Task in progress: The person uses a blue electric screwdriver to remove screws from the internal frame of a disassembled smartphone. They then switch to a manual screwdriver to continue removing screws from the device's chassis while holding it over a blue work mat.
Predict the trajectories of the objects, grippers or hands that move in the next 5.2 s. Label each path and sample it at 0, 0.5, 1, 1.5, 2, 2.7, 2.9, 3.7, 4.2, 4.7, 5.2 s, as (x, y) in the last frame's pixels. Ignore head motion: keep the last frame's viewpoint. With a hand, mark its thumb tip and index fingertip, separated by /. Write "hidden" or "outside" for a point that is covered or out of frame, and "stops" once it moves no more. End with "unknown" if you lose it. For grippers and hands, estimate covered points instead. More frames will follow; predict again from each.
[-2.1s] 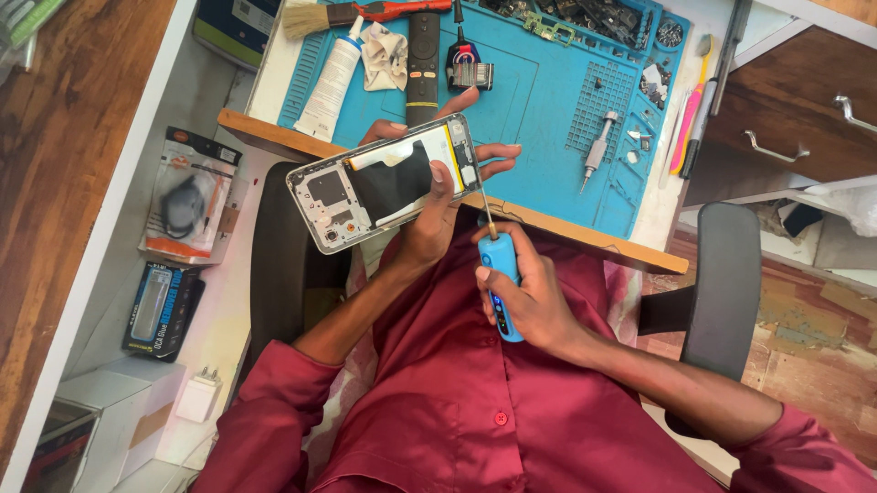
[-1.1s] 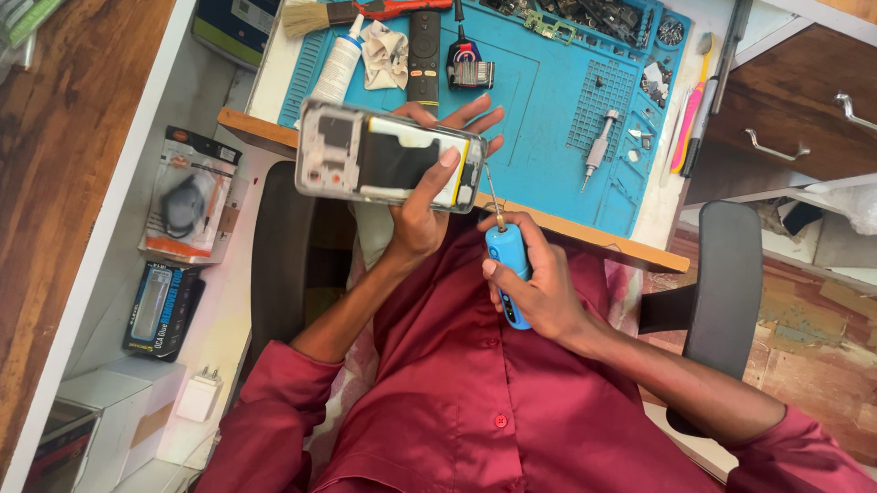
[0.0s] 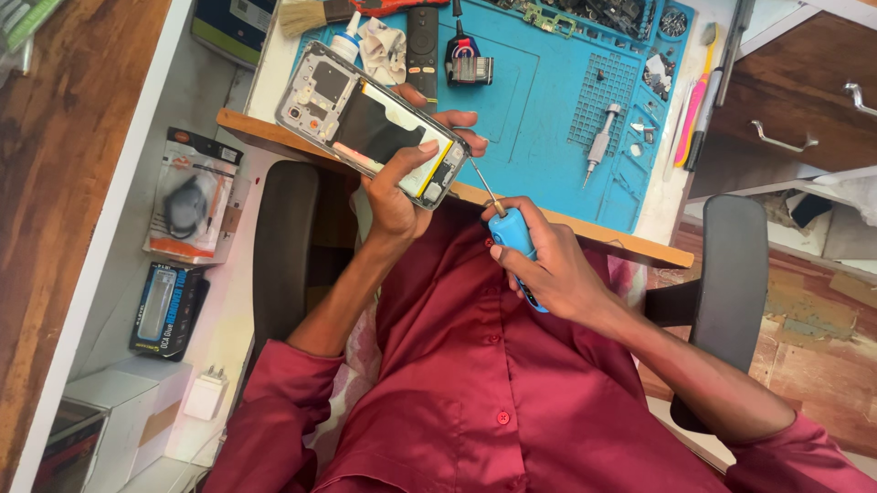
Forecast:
disassembled smartphone frame: (373, 125) (376, 118) (383, 113) (381, 112) (384, 110) (391, 113) (391, 113) (398, 114) (400, 117) (404, 117) (409, 116)
blue electric screwdriver: (517, 251) (529, 251) (539, 246) (536, 248) (537, 247) (533, 247) stops
left hand: (427, 146)/(421, 95) (423, 139)/(426, 91) (441, 148)/(439, 97) (434, 142)/(432, 95) (434, 144)/(434, 95) (439, 151)/(446, 98) (439, 152)/(447, 101) (446, 156)/(453, 105) (447, 158)/(453, 110) (451, 161)/(458, 112) (452, 164)/(464, 117)
right hand: (495, 249)/(487, 218) (508, 248)/(498, 217) (512, 248)/(505, 219) (511, 248)/(508, 224) (513, 247)/(510, 223) (508, 248)/(504, 222) stops

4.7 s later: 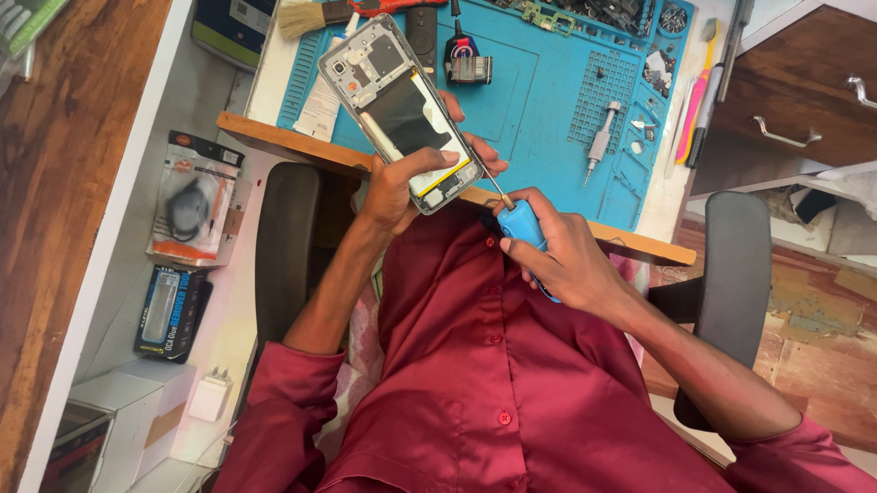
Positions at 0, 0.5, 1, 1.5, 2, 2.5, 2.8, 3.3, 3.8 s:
disassembled smartphone frame: (401, 115) (406, 114) (403, 114) (410, 118) (409, 119) (417, 122) (429, 129) (422, 124) (420, 125)
left hand: (449, 158)/(455, 110) (450, 162)/(461, 114) (449, 154)/(457, 102) (470, 158)/(467, 119) (469, 158)/(464, 119) (475, 160)/(472, 121) (486, 167)/(492, 121) (480, 163)/(484, 117) (482, 159)/(474, 119)

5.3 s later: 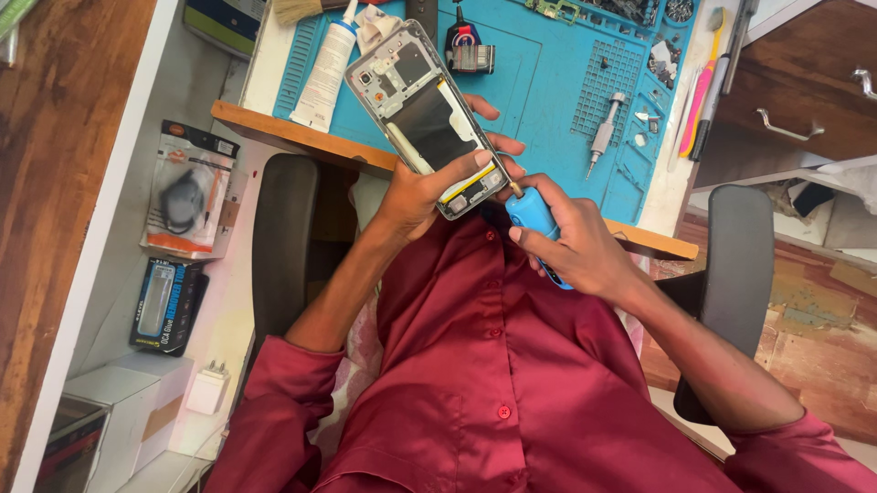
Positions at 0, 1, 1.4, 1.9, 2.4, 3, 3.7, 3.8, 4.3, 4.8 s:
disassembled smartphone frame: (426, 119) (425, 120) (421, 119) (407, 117) (394, 109) (410, 114) (413, 115) (419, 118) (440, 126) (441, 128)
left hand: (489, 157)/(488, 109) (487, 154)/(480, 112) (482, 150)/(476, 111) (472, 142)/(460, 101) (462, 137)/(451, 94) (473, 151)/(473, 106) (450, 122)/(479, 96) (453, 129)/(486, 105) (454, 127)/(500, 114) (479, 147)/(499, 116)

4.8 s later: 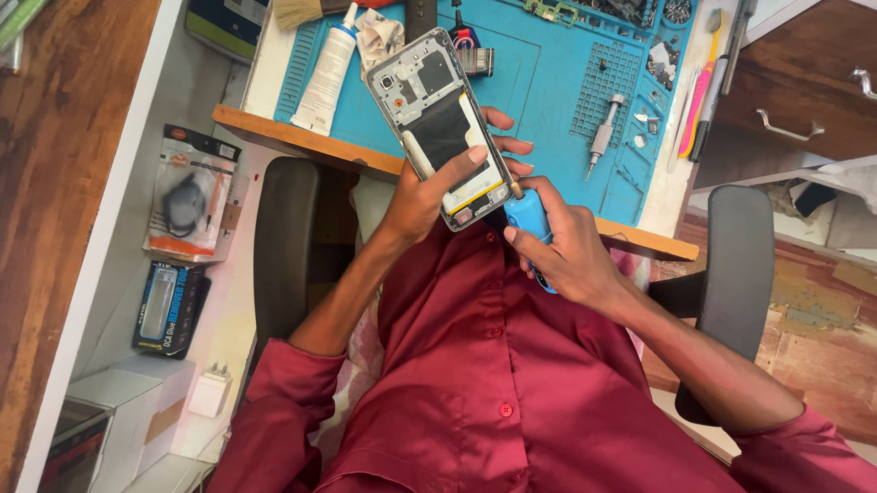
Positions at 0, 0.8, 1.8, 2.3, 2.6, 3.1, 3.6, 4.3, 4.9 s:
disassembled smartphone frame: (440, 129) (431, 129) (429, 132) (429, 131) (427, 127) (428, 128) (432, 128) (499, 202) (423, 161)
blue electric screwdriver: (532, 233) (525, 234) (536, 230) (537, 230) (539, 229) (538, 229) (554, 221) (607, 197) (531, 264)
left hand: (479, 147)/(498, 116) (483, 151)/(491, 116) (488, 155)/(493, 107) (488, 152)/(493, 112) (481, 147)/(489, 100) (482, 148)/(488, 110) (483, 159)/(482, 86) (424, 104)/(537, 100) (367, 116)/(402, 84)
right hand: (509, 229)/(512, 200) (505, 232)/(506, 199) (512, 229)/(512, 193) (514, 229)/(514, 192) (517, 231)/(512, 195) (514, 230)/(513, 194) (529, 221)/(529, 187) (578, 177)/(592, 146) (495, 262)/(498, 236)

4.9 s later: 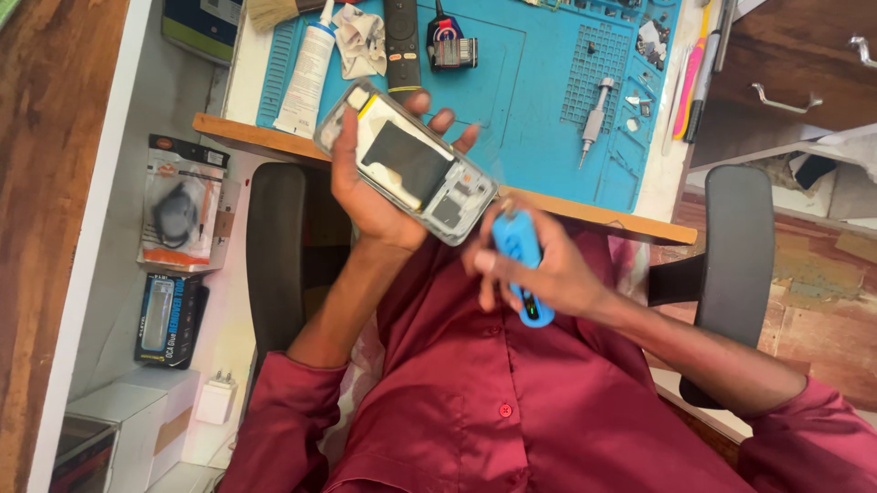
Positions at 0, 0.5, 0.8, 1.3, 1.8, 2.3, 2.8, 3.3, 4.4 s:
disassembled smartphone frame: (406, 162) (409, 169) (408, 170) (403, 169) (402, 170) (402, 169) (398, 167) (404, 168) (401, 139)
blue electric screwdriver: (521, 260) (485, 301) (483, 301) (483, 302) (483, 298) (485, 296) (486, 295) stops
left hand: (344, 119)/(379, 84) (355, 124)/(422, 79) (373, 132)/(415, 88) (366, 131)/(406, 82) (380, 138)/(406, 82) (381, 137)/(407, 82) (374, 134)/(400, 79) (383, 135)/(408, 80) (349, 127)/(437, 124)
right hand: (484, 260)/(486, 233) (458, 305)/(437, 281) (455, 301)/(439, 281) (456, 304)/(440, 286) (459, 301)/(441, 283) (461, 300)/(443, 281) (461, 299)/(443, 280) (462, 298)/(446, 276) (458, 291)/(446, 268)

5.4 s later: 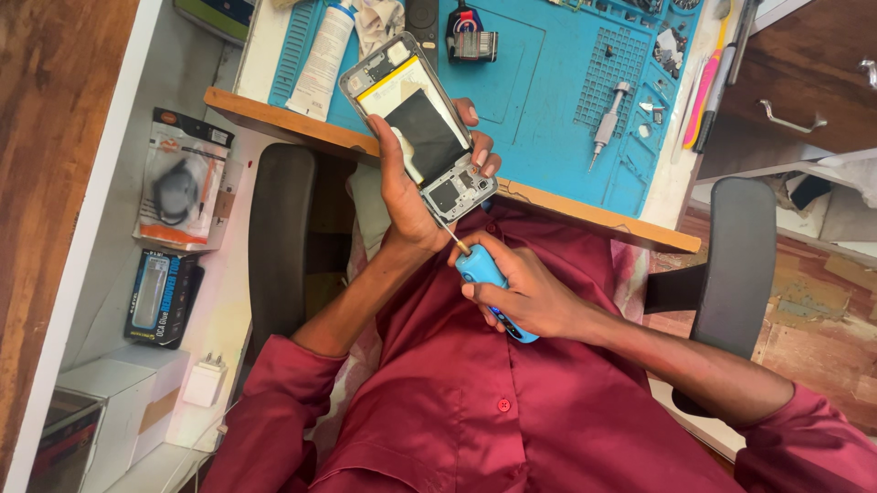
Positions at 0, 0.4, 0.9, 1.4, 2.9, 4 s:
disassembled smartphone frame: (417, 130) (415, 130) (415, 128) (415, 127) (413, 130) (391, 124)
left hand: (366, 117)/(457, 114) (369, 118)/(456, 117) (370, 118)/(460, 121) (363, 122)/(453, 112) (359, 130)/(449, 110) (343, 119)/(429, 107)

